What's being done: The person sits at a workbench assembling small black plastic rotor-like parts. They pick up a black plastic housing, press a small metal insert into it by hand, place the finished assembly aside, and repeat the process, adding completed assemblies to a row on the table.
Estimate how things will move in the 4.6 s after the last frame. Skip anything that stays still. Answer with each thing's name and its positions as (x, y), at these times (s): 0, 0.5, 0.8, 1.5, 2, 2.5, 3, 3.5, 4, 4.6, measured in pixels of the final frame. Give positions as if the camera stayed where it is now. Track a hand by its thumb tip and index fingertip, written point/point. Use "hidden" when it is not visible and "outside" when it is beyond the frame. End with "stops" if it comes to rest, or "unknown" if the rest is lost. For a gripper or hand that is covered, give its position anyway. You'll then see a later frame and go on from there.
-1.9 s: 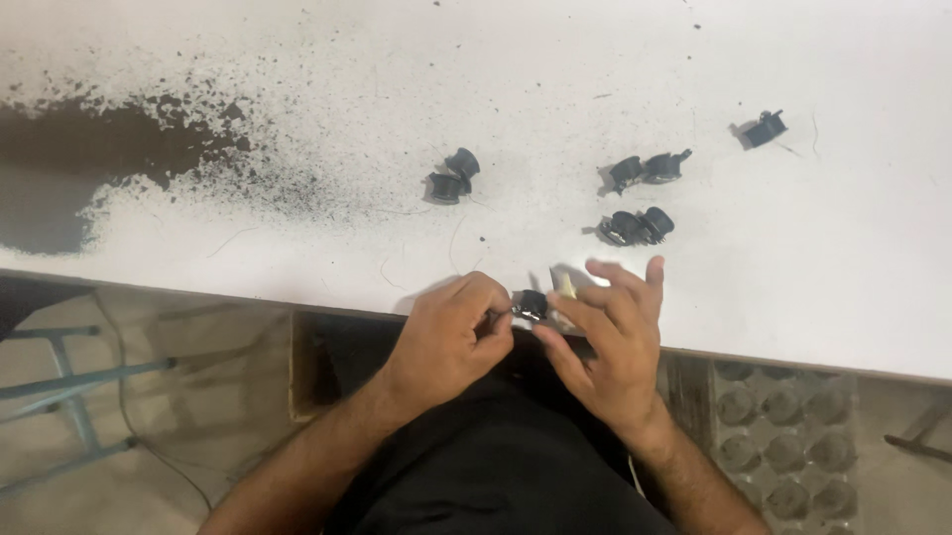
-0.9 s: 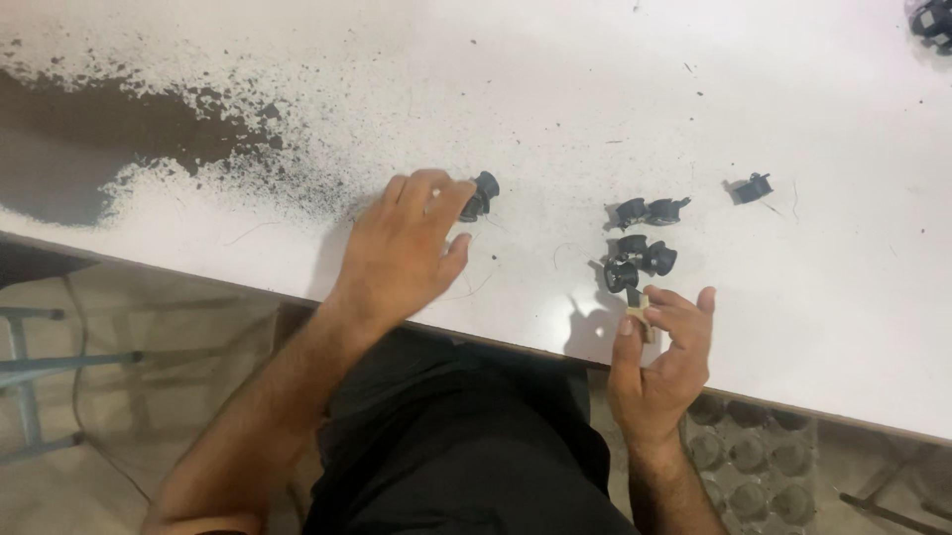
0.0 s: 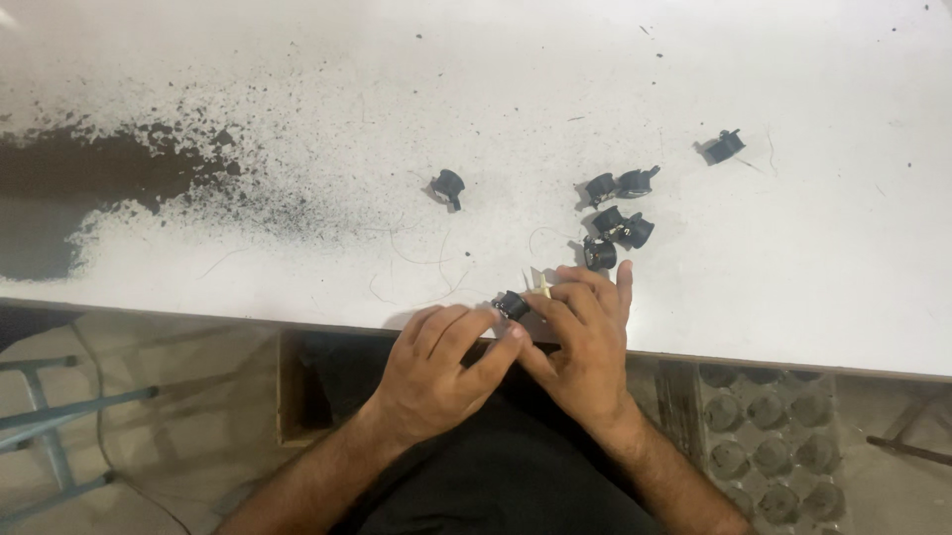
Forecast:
small blade knife with taped handle: (541, 284) (544, 285) (533, 340) (524, 344) (519, 353) (525, 347) (520, 339) (527, 285) (524, 292) (522, 295)
left hand: (501, 348)/(509, 329) (489, 331)/(486, 311) (494, 321)/(488, 310) (495, 328)/(494, 324) (484, 326)/(484, 325) (486, 326)/(490, 322) (482, 326)/(485, 317) (471, 309)/(470, 293) (472, 332)/(472, 325) (474, 336)/(473, 329)
right hand: (513, 328)/(527, 297) (515, 329)/(528, 301) (526, 341)/(537, 326) (510, 340)/(519, 332) (511, 345)/(517, 342) (516, 339)/(518, 336) (517, 334)/(514, 329) (500, 327)/(513, 295) (496, 334)/(512, 305) (495, 340)/(511, 310)

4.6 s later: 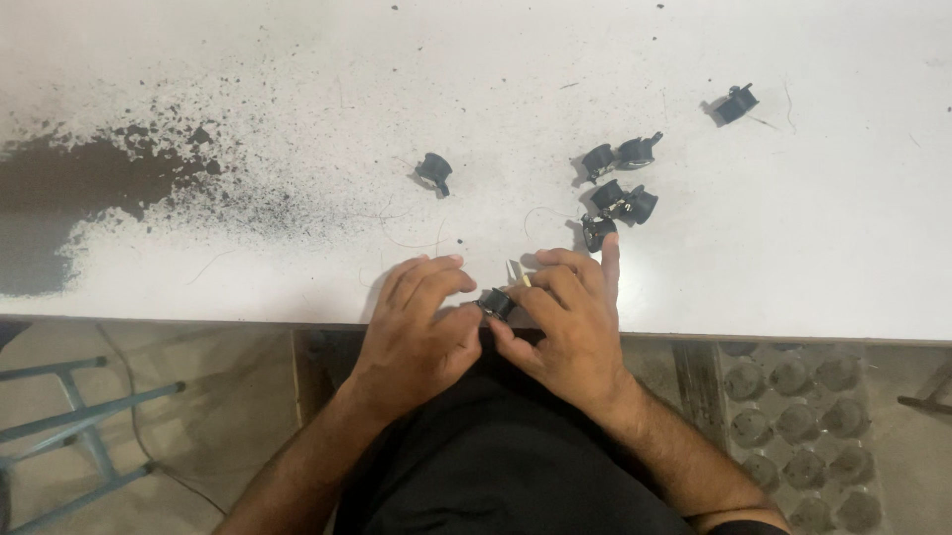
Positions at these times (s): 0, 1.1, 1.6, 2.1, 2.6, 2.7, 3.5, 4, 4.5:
small blade knife with taped handle: (522, 276) (534, 336) (574, 280) (525, 257) (527, 264) (526, 264) (553, 267) (569, 271) (539, 276)
small black coil bobbin: (495, 303) (515, 305) (565, 222) stops
small black coil bobbin: (434, 169) (434, 169) (438, 158) (488, 286) (501, 296) (501, 295) (501, 286) (505, 289) (502, 299)
left hand: (474, 323)/(471, 316) (494, 324)/(483, 321) (435, 190)/(463, 155) (474, 306)/(469, 285) (483, 325)/(499, 281) (485, 324)/(502, 281) (492, 306)/(492, 279) (493, 306)/(497, 281) (497, 334)/(480, 323)
right hand: (496, 325)/(511, 293) (525, 335)/(527, 324) (570, 292)/(563, 286) (501, 316)/(509, 271) (503, 314)/(514, 282) (505, 313)/(515, 281) (528, 311)/(534, 289) (531, 320)/(538, 287) (503, 320)/(525, 291)

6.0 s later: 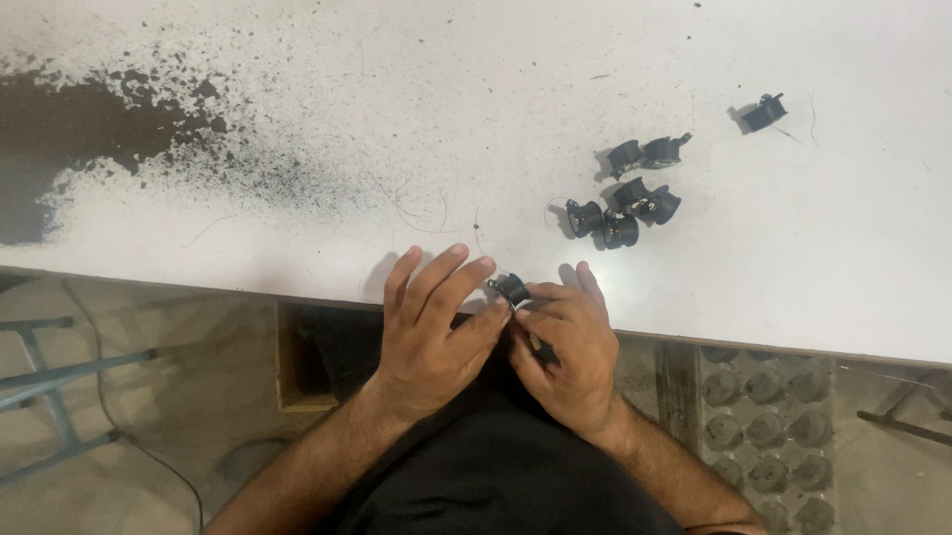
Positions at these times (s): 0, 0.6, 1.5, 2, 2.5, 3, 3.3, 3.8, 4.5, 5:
small blade knife with taped handle: (528, 331) (521, 332) (541, 254) (534, 270) (532, 273) (525, 273) (526, 275) (527, 276) (527, 272) (538, 263)
left hand: (503, 311)/(502, 307) (492, 309)/(492, 301) (488, 294)/(492, 271) (474, 303)/(471, 280) (476, 298)/(475, 291) (471, 301)/(471, 296) (476, 305)/(470, 284) (475, 300)/(473, 299) (483, 296)/(481, 289) (482, 301)/(481, 296)
right hand: (515, 326)/(524, 319) (516, 329)/(520, 330) (507, 308)/(525, 267) (501, 313)/(516, 278) (496, 315)/(519, 288) (494, 319)/(513, 288) (493, 319)/(513, 288) (491, 320)/(513, 288) (500, 320)/(514, 290) (512, 317)/(524, 278)

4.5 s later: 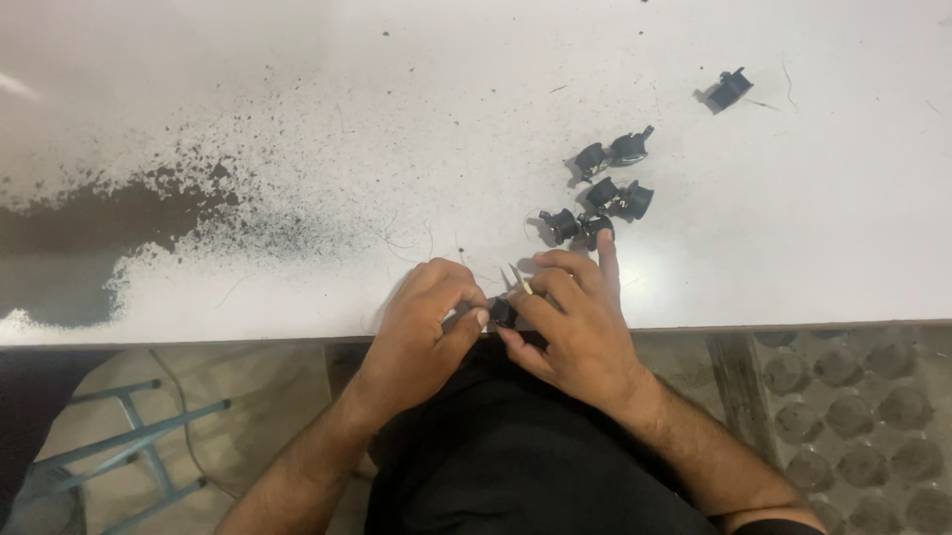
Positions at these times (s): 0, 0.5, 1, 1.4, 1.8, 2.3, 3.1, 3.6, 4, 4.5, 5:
small blade knife with taped handle: (524, 284) (531, 274) (531, 347) (530, 349) (531, 349) (535, 346) (544, 342) (544, 338) (552, 334) stops
small black coil bobbin: (500, 314) (508, 306) (513, 310) (514, 309) (514, 311) (512, 310) (517, 299) (520, 302) stops
left hand: (481, 314)/(477, 307) (483, 319)/(482, 314) (489, 320)/(491, 302) (489, 319)/(490, 305) (494, 325)/(487, 318) (496, 323)/(490, 317) (498, 316)/(495, 311) (502, 318)/(499, 313) (507, 318)/(505, 315) stops
right hand: (506, 334)/(513, 303) (516, 329)/(519, 291) (526, 347)/(534, 338) (523, 348)/(525, 341) (522, 346)/(524, 341) (528, 349)/(527, 335) (533, 340)/(539, 333) (537, 338)/(538, 333) (548, 341)/(544, 327) stops

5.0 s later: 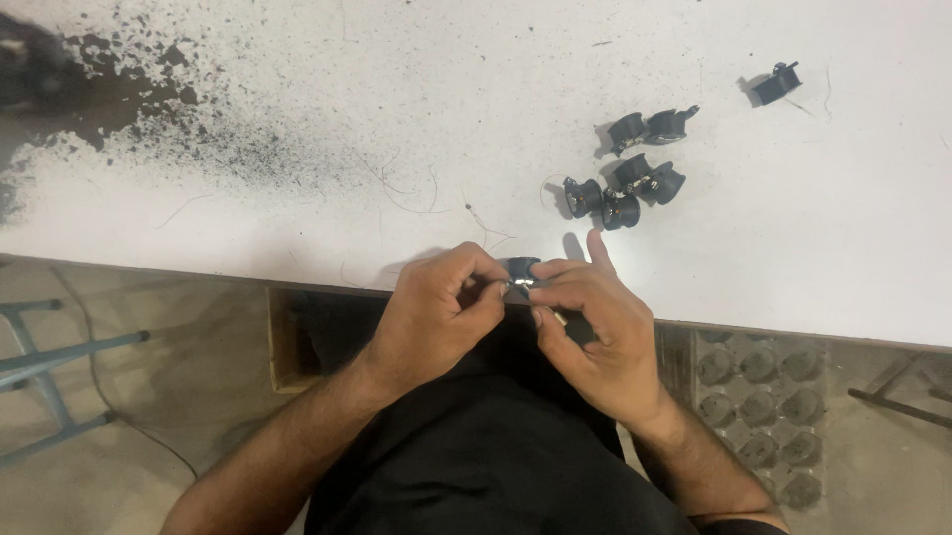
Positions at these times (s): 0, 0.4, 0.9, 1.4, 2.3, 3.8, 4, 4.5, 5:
small blade knife with taped handle: (549, 311) (556, 307) (552, 305) (765, 265) (852, 285) (621, 259) (595, 274) (538, 297) (536, 295)
small black coil bobbin: (620, 211) (620, 211) (620, 211) (642, 205) hidden hidden hidden hidden hidden
small black coil bobbin: (775, 83) (775, 83) (775, 83) (775, 83) outside hidden hidden hidden hidden
round black stator with metal center: (27, 62) (27, 62) (27, 62) (27, 62) (27, 62) (488, 257) (488, 253) (493, 261) (494, 260)
left hand: (502, 289)/(499, 288) (502, 285)/(502, 284) (506, 288)/(505, 278) (661, 238)/(692, 147) outside (519, 327)/(516, 216) (509, 281)/(511, 244) (499, 276)/(495, 256) (507, 278)/(502, 265)
right hand: (539, 311)/(536, 298) (549, 314)/(549, 299) (556, 303)/(557, 291) (767, 281)/(798, 267) (841, 300)/(868, 304) (608, 264)/(626, 242) (584, 282)/(607, 259) (526, 293)/(535, 279) (527, 286)/(531, 272)

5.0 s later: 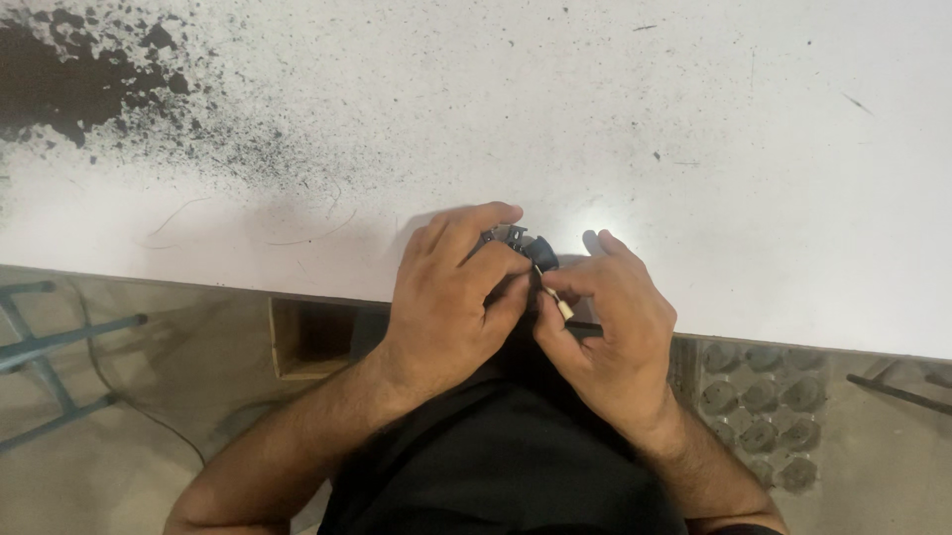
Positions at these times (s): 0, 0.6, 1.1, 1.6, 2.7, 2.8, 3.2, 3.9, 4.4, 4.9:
small blade knife with taped handle: (558, 302) (559, 303) (559, 305) (569, 282) (550, 305) (550, 303) (551, 306) (546, 303) (547, 294) (726, 195)
round black stator with metal center: (516, 267) (516, 269) (516, 270) (513, 275) (518, 284) (517, 284) (516, 286) (517, 283) (520, 283) (690, 189)
round black stator with metal center: hidden hidden hidden (261, 32) (261, 32) (261, 32) (261, 32) (261, 32) (261, 32) (314, 65)
left hand: (526, 281)/(521, 268) (515, 274)/(509, 268) (515, 268)/(512, 259) (512, 270)/(501, 242) (498, 264)/(499, 244) (498, 267)/(497, 248) (501, 275)/(496, 259) (498, 284)/(492, 272) (500, 291)/(496, 275) (357, 129)/outside
right hand: (547, 290)/(553, 278) (544, 291)/(555, 280) (544, 291)/(553, 282) (556, 274)/(569, 267) (535, 299)/(547, 290) (534, 296)/(546, 287) (537, 298)/(548, 292) (533, 295)/(543, 290) (540, 289)/(544, 285) (709, 193)/(729, 181)

